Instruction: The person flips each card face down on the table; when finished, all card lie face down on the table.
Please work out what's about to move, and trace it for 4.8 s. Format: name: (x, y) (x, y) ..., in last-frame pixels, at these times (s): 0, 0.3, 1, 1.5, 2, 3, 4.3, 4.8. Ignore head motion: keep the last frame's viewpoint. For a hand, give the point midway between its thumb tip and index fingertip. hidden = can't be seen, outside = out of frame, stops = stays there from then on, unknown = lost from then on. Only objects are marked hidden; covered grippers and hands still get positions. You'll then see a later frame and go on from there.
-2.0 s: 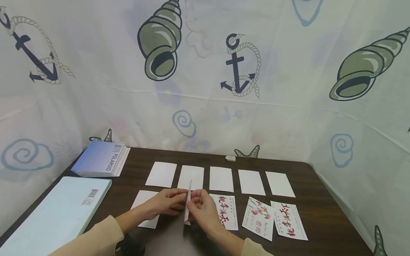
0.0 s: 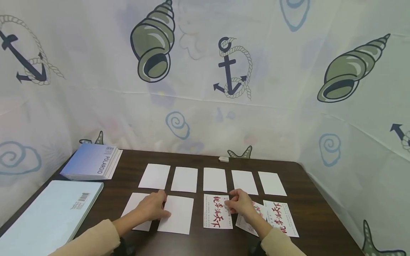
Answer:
white card with red calligraphy: (217, 211) (216, 213) (215, 211) (216, 209) (214, 209) (215, 201) (214, 215) (215, 216)
left hand: (163, 209) (164, 206) (197, 194) (202, 194) (202, 194) (205, 195) (198, 206) (198, 207)
right hand: (222, 198) (221, 200) (223, 199) (223, 197) (219, 198) (217, 192) (223, 209) (256, 202)

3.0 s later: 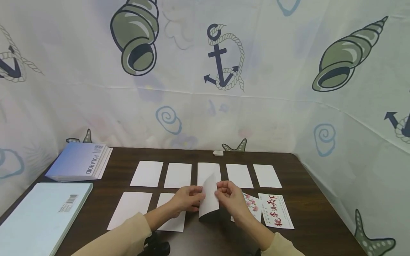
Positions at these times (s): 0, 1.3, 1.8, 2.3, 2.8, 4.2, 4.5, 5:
white card with red calligraphy: (209, 198) (208, 211) stops
white card with pink flowers: (247, 209) (247, 209) (247, 207) (246, 208) (246, 207) (245, 207) (247, 203) (248, 198)
left hand: (199, 192) (192, 204) (192, 204) (195, 198) (220, 192) (233, 190) (236, 192) (231, 197)
right hand: (210, 189) (217, 205) (251, 196) (250, 197) (250, 194) (233, 203) (240, 198) (253, 197)

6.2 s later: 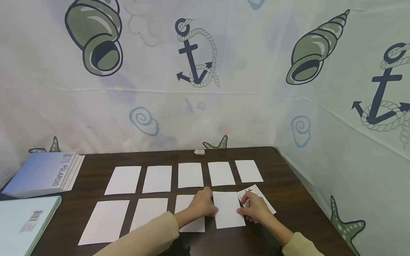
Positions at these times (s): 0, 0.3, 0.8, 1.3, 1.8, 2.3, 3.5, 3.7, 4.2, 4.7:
white card with red calligraphy: (256, 202) (256, 204) (257, 203) (256, 203) (258, 202) (261, 200) (261, 197) (262, 191) (261, 192) hidden
left hand: (209, 204) (209, 201) (210, 201) (211, 201) (227, 191) (241, 187) (246, 183) (248, 186) (241, 188) unknown
right hand: (235, 205) (250, 190) (252, 189) (254, 190) (259, 188) (262, 188) (250, 193) (256, 188) (264, 190) unknown

